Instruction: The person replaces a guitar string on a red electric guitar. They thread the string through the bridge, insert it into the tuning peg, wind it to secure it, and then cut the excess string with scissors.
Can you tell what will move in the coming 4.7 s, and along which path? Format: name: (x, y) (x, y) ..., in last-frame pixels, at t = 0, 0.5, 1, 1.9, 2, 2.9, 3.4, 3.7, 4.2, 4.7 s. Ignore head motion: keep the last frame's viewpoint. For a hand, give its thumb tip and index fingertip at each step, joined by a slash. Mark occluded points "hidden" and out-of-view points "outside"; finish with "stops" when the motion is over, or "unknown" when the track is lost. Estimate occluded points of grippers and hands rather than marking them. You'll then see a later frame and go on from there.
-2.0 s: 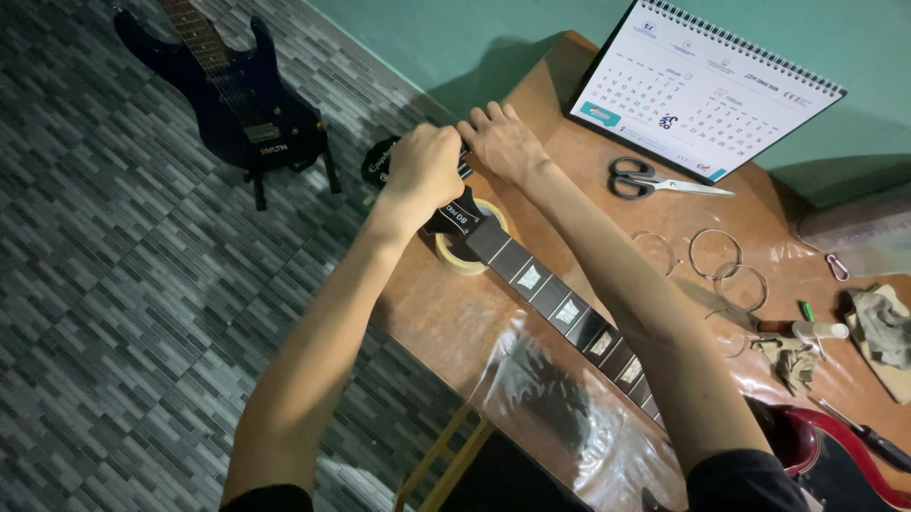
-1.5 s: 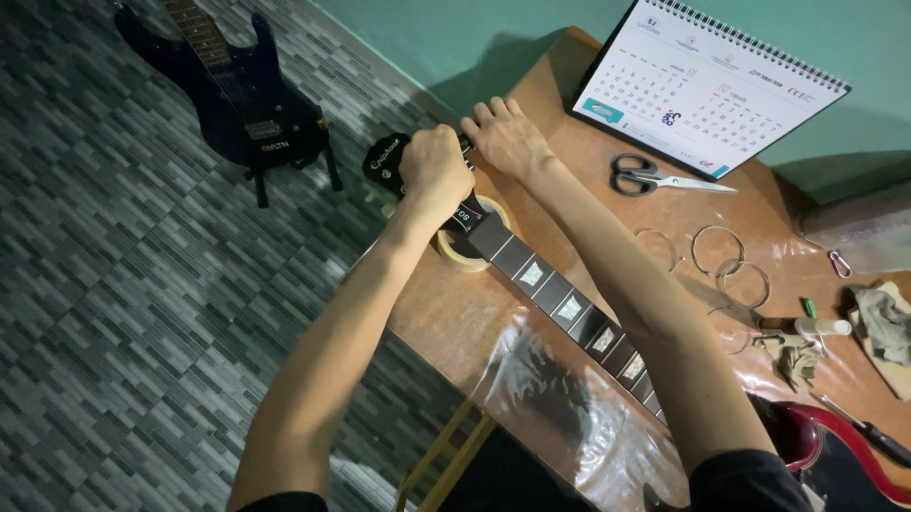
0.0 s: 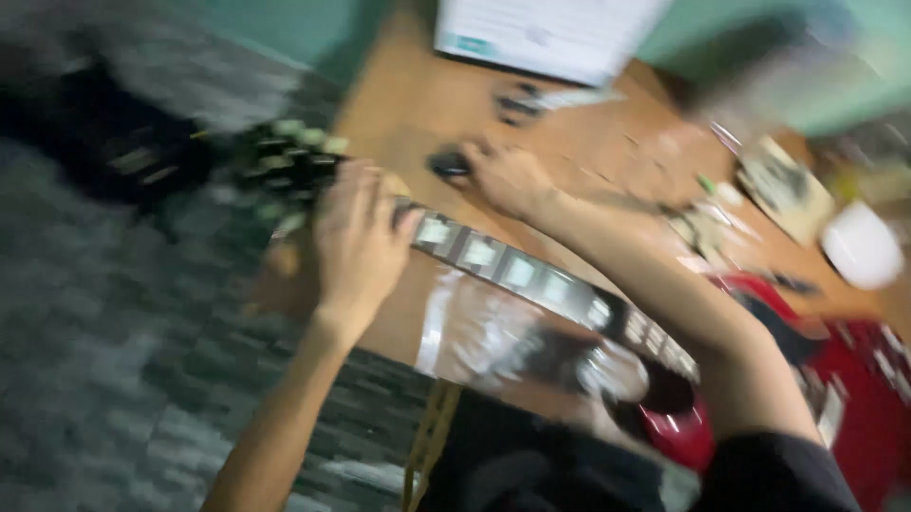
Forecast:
black string winder: (453, 164) (442, 181) (513, 196) stops
left hand: (424, 209)/(392, 177) (583, 336)/(577, 294) (716, 400)/(729, 365) (773, 394)/(782, 396) (776, 400)/(787, 397) (791, 408)/(800, 403) (795, 406)/(802, 401) (802, 408)/(809, 404) (724, 439)/(750, 379) (520, 381)/(523, 366)
right hand: (458, 183)/(469, 151) (448, 199)/(458, 166) (757, 353)/(783, 327) (841, 419)/(831, 414) (835, 418)/(829, 413) (840, 418)/(833, 415) (838, 415)/(832, 414) (831, 413)/(831, 411) (746, 423)/(794, 407) (521, 342)/(543, 313)

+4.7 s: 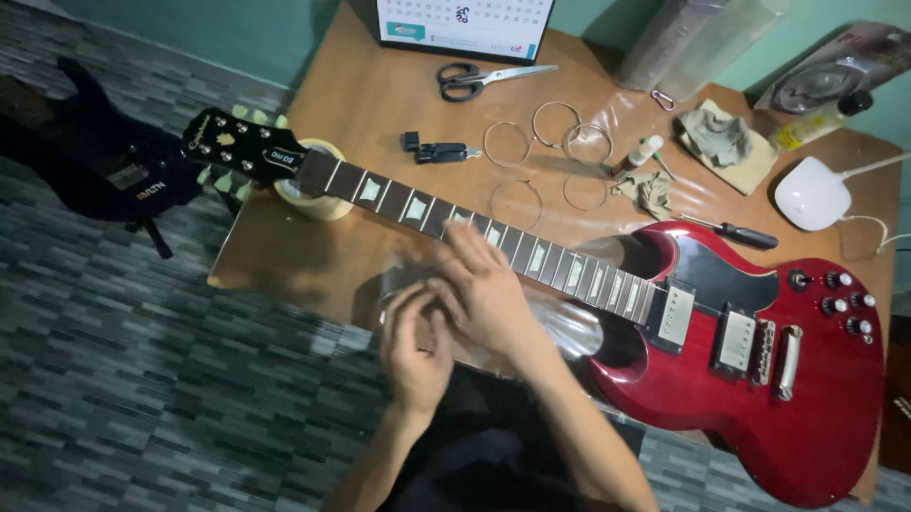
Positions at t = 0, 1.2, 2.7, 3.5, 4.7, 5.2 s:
red electric guitar: (658, 310) (622, 277) (643, 319) (672, 329) stops
roll of masking tape: (316, 179) (316, 179) (311, 232) (319, 228) stops
coiled guitar string: (515, 205) (515, 205) (515, 205) (495, 206) (490, 347) (539, 380)
coiled guitar string: (585, 189) (585, 189) (585, 189) (585, 189) (556, 202) (601, 226)
left hand: (439, 309)/(437, 292) (278, 224)/(202, 230) (344, 230)/(274, 222) (364, 269)/(278, 252) (462, 366)/(473, 361) (477, 329)/(477, 318)
right hand: (435, 273)/(454, 244) (552, 302)/(584, 234) (605, 338)/(622, 289) (505, 235)/(502, 230) (567, 218)/(568, 218) (590, 208)/(595, 212)

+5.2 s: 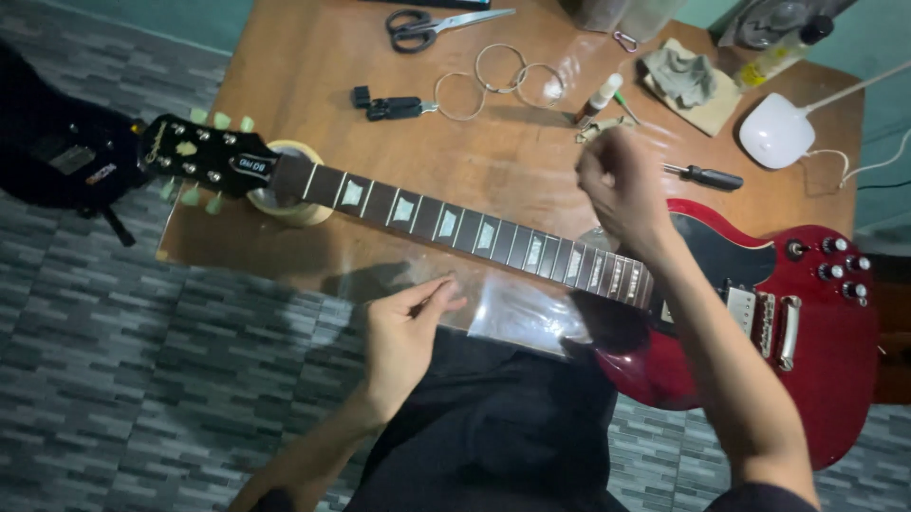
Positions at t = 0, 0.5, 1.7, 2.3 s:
coiled guitar string: (591, 182) (535, 344) (573, 401) (533, 409)
left hand: (455, 287)/(456, 276) (499, 323)/(510, 303) (464, 317)/(517, 322) (438, 324)/(480, 354)
right hand: (580, 164)/(585, 167) (571, 330)/(584, 326) (608, 355)/(605, 353) (554, 388)/(559, 382)

